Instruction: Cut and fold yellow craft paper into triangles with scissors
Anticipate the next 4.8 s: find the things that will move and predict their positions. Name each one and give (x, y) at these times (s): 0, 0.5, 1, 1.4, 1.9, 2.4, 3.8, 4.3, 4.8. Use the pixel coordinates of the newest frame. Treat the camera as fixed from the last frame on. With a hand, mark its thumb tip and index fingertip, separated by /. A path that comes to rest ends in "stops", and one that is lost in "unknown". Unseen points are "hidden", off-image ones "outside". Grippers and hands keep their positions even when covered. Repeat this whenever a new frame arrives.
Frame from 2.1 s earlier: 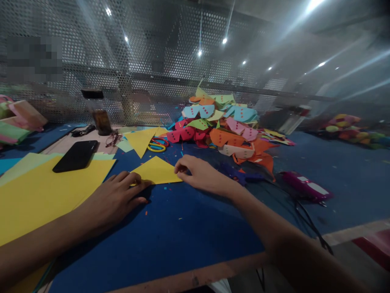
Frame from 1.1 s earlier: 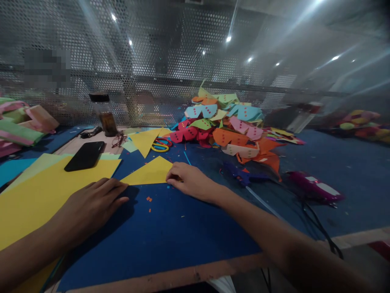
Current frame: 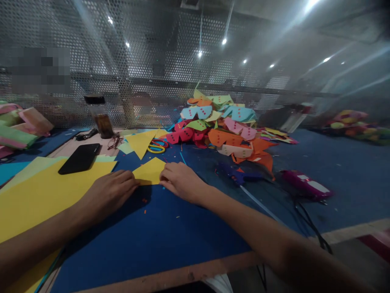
right hand: (160, 183)/(163, 182) (160, 180)/(162, 179) (159, 182)/(159, 180) (159, 185)/(160, 184) (161, 184)/(164, 185) (163, 181)/(166, 182) (169, 179)/(173, 180) (174, 178)/(177, 180) (176, 178)/(180, 179)

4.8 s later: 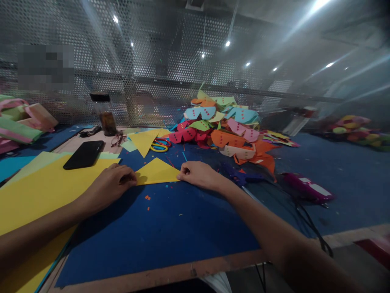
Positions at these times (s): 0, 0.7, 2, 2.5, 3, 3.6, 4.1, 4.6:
left hand: (136, 179)/(135, 183) (136, 180)/(135, 183) (136, 180)/(134, 183) (136, 180)/(134, 183) (136, 180)/(134, 183) (131, 181)/(129, 183) (125, 183)/(125, 184) (125, 182)/(130, 186)
right hand: (178, 177)/(183, 178) (184, 177)/(187, 178) (186, 177)/(188, 177) (186, 177)/(189, 177) (192, 176)/(194, 176) stops

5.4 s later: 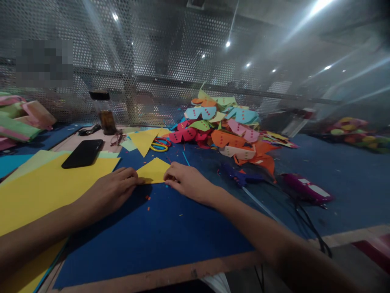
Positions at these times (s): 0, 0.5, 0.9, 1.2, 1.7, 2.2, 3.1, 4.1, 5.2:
left hand: (136, 184)/(146, 183) (133, 186)/(150, 185) (140, 190)/(153, 186) (140, 189)/(145, 190) (137, 186)/(145, 185) (139, 184)/(145, 183) (140, 182)/(138, 187) (135, 180)/(132, 183) (125, 181)/(124, 184)
right hand: (167, 181)/(165, 181) (165, 182)/(163, 182) (166, 185)/(156, 184) (166, 186)/(159, 185) (167, 181)/(167, 181) (165, 181)/(167, 181) (166, 181)/(166, 182) (168, 179)/(169, 178) (176, 177)/(174, 177)

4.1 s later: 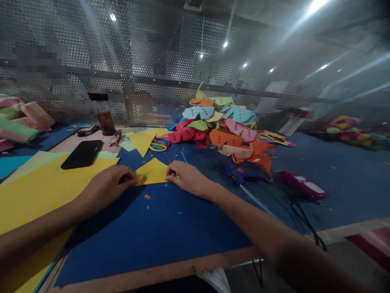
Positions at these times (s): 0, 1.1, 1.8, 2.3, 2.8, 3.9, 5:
left hand: (135, 179)/(132, 183) (124, 181)/(124, 183) (122, 180)/(123, 185) (131, 186)/(140, 186) (136, 185)/(148, 184) (133, 186)/(151, 184) (126, 188)/(145, 186)
right hand: (167, 178)/(168, 178) (175, 176)/(174, 177) (182, 175)/(177, 177) (183, 175)/(176, 177) (184, 175)/(176, 178) (159, 183)/(156, 183) (170, 187)/(168, 186)

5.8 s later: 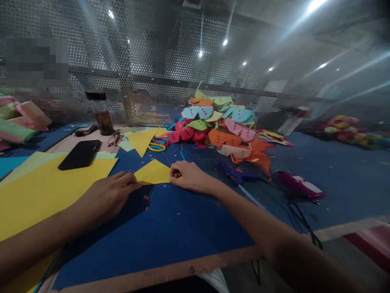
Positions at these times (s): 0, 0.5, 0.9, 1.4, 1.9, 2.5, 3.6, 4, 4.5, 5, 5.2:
left hand: (126, 190)/(146, 186) (125, 188)/(136, 191) (121, 188)/(124, 195) (115, 187)/(116, 194) (113, 187)/(114, 192) (129, 185)/(125, 189) (134, 184)/(135, 183) (134, 183)/(136, 183) (134, 183)/(135, 185) (135, 185)/(135, 188) (135, 186)/(135, 189)
right hand: (173, 178)/(172, 180) (186, 178)/(182, 178) (191, 177)/(185, 177) (196, 177)/(190, 176) (194, 174)/(189, 174) (170, 181)/(170, 181) (162, 184)/(162, 181) (161, 185)/(163, 183) (161, 185)/(163, 183) (159, 188)/(164, 184) (159, 188)/(163, 184)

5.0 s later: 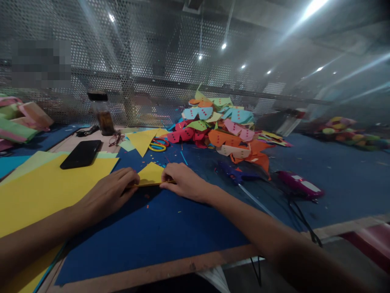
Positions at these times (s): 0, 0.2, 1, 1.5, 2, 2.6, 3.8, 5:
left hand: (136, 184)/(136, 187) (136, 184)/(136, 188) (138, 185)/(135, 190) (136, 185)/(135, 190) (136, 185)/(134, 188) (135, 182)/(133, 186) (132, 185)/(142, 187) (126, 187)/(152, 185)
right hand: (160, 187)/(164, 183) (160, 187)/(164, 184) (160, 184)/(163, 181) (162, 184)/(162, 185) (163, 182)/(165, 182) (164, 181)/(167, 182) (169, 180)/(167, 180) (176, 180)/(173, 180)

